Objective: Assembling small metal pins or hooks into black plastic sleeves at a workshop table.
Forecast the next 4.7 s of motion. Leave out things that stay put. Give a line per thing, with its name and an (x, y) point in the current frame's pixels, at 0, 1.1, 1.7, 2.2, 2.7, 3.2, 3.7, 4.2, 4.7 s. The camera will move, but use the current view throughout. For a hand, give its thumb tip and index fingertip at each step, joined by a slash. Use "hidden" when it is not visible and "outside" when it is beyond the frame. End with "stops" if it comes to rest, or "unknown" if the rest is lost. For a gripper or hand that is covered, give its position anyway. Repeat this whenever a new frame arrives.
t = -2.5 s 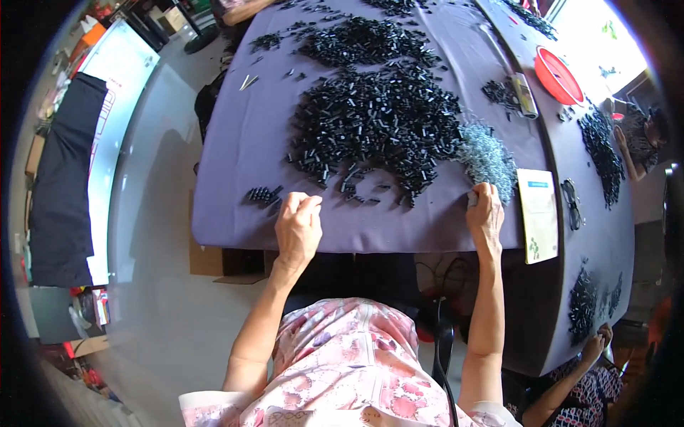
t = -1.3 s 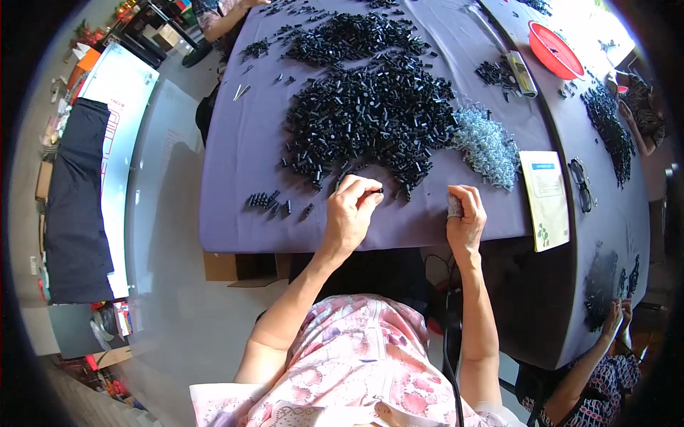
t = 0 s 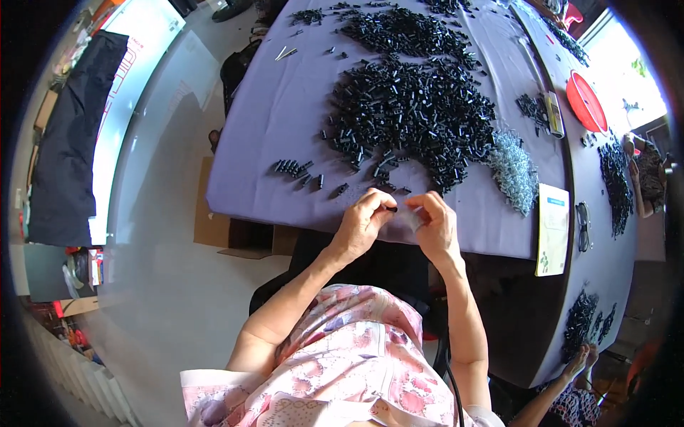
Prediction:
black plastic sleeve: (390, 209) (396, 205) (394, 203) (393, 204) (393, 204) (391, 207) (392, 211) (392, 212) (357, 205)
left hand: (387, 212)/(392, 205) (389, 207)/(393, 202) (388, 202)/(392, 193) (388, 202)/(390, 195) (389, 202)/(392, 194) (384, 201)/(381, 188) (386, 205)/(386, 191) (384, 207)/(382, 192) (357, 199)/(357, 193)
right hand: (417, 216)/(410, 202) (399, 214)/(402, 206) (398, 215)/(400, 206) (398, 217)/(398, 208) (399, 222)/(399, 210) (389, 220)/(398, 203) (382, 225)/(386, 203) (378, 221)/(385, 206) (474, 209)/(475, 200)

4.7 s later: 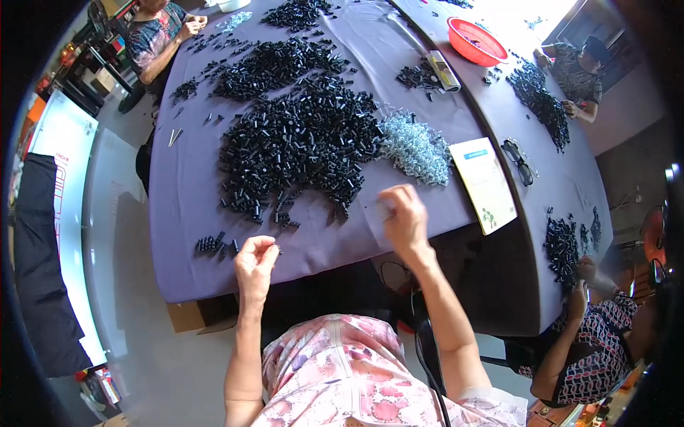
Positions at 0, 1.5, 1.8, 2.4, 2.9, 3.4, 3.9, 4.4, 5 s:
black plastic sleeve: (278, 251) (225, 248) stops
black plastic sleeve: hidden (305, 225) (316, 230) (320, 236) (307, 230) (307, 230) (309, 231) (307, 229) (314, 232)
left hand: (275, 247)/(272, 241) (307, 228)/(305, 223) (317, 235)/(320, 227) (316, 237)/(320, 230) (306, 233)/(310, 226) stops
right hand: (386, 206)/(382, 198) (410, 203)/(406, 191) (348, 233)/(340, 223) (335, 242)/(327, 230) (329, 214)/(314, 202) (327, 222)/(310, 206) (328, 216)/(312, 205) (333, 229)/(317, 215) (322, 234)/(317, 230)

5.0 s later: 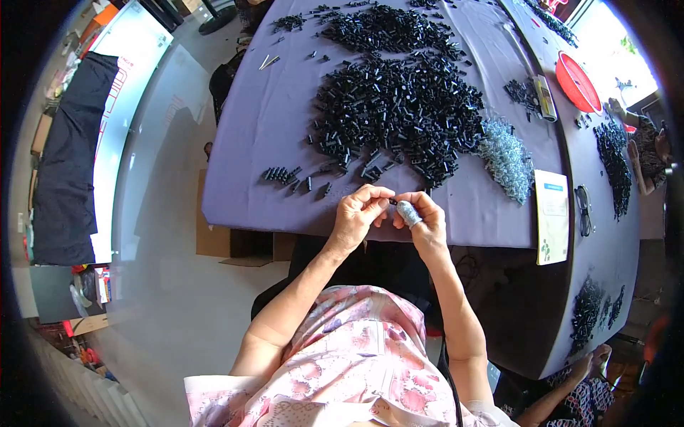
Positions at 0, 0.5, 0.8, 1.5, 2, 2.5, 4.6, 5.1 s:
black plastic sleeve: (392, 201) (394, 199) (394, 199) (390, 203) (394, 209) (398, 207) (325, 187) (325, 187)
left hand: (386, 200)/(392, 195) (389, 195)/(391, 189) (389, 196)/(390, 191) (384, 196)/(383, 186) (389, 201)/(389, 186) (391, 203)/(392, 187) (266, 291)/(265, 290) (264, 296)/(265, 296)
right hand: (400, 205)/(396, 200) (402, 205)/(400, 201) (401, 204)/(400, 202) (388, 219)/(395, 189) (387, 224)/(389, 199) (393, 222)/(393, 198) (480, 199)/(483, 184) (479, 203)/(485, 185)

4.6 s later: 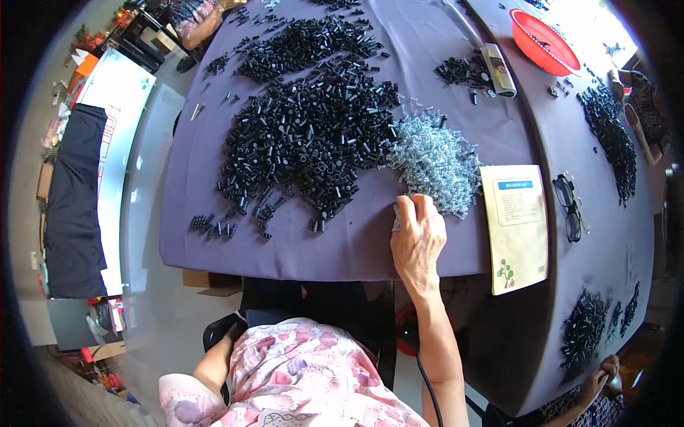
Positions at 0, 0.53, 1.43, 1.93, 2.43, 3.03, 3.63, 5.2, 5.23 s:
left hand: (238, 318)/(239, 317) (235, 323)/(237, 322) (237, 316)/(241, 316) (247, 311)/(251, 311) (245, 295)/(250, 295) (285, 291)/(286, 282) (296, 312)/(301, 304) (290, 193)/(292, 185) (291, 192)/(293, 186)
right hand: (406, 218)/(404, 200) (405, 224)/(404, 203) (412, 230)/(407, 203) (416, 232)/(409, 203) (418, 226)/(417, 202) (424, 229)/(414, 208) (418, 220)/(420, 208) (390, 242)/(380, 222) (390, 242)/(379, 222)

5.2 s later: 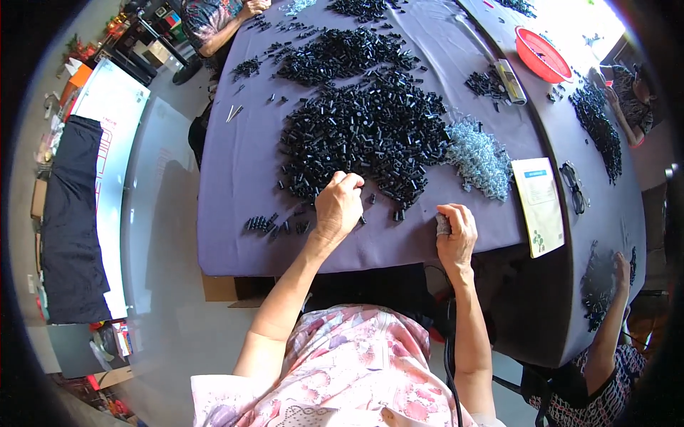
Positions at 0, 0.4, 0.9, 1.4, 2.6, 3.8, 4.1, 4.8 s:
black plastic sleeve: hidden hidden (376, 234) (367, 239) (352, 224) (355, 230) stops
left hand: (358, 188)/(360, 182) (375, 200)/(365, 194) (376, 235)/(375, 228) (364, 239)/(370, 232) (352, 231)/(352, 222) stops
right hand: (448, 227)/(442, 209) (449, 227)/(443, 208) (396, 241)/(389, 227) (389, 250)/(376, 233) (376, 185)/(370, 179) (374, 249)/(362, 235) stops

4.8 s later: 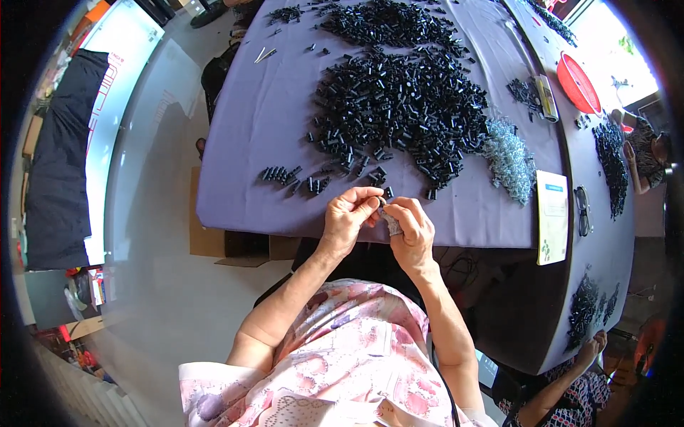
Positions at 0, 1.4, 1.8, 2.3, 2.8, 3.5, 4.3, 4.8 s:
black plastic sleeve: (383, 202) (386, 210) (384, 214) (368, 197) hidden hidden hidden hidden
left hand: (375, 199)/(380, 192) (376, 208)/(377, 186) (378, 211)/(379, 190) (365, 202)/(360, 194) (329, 181)/(325, 179) (327, 198)/(303, 173) (324, 188)/(320, 187) (323, 193)/(304, 173)
right hand: (398, 226)/(389, 207) (372, 224)/(374, 203) (368, 225)/(375, 208) (366, 225)/(373, 200) (375, 220)/(374, 208) (382, 223)/(376, 212) stops

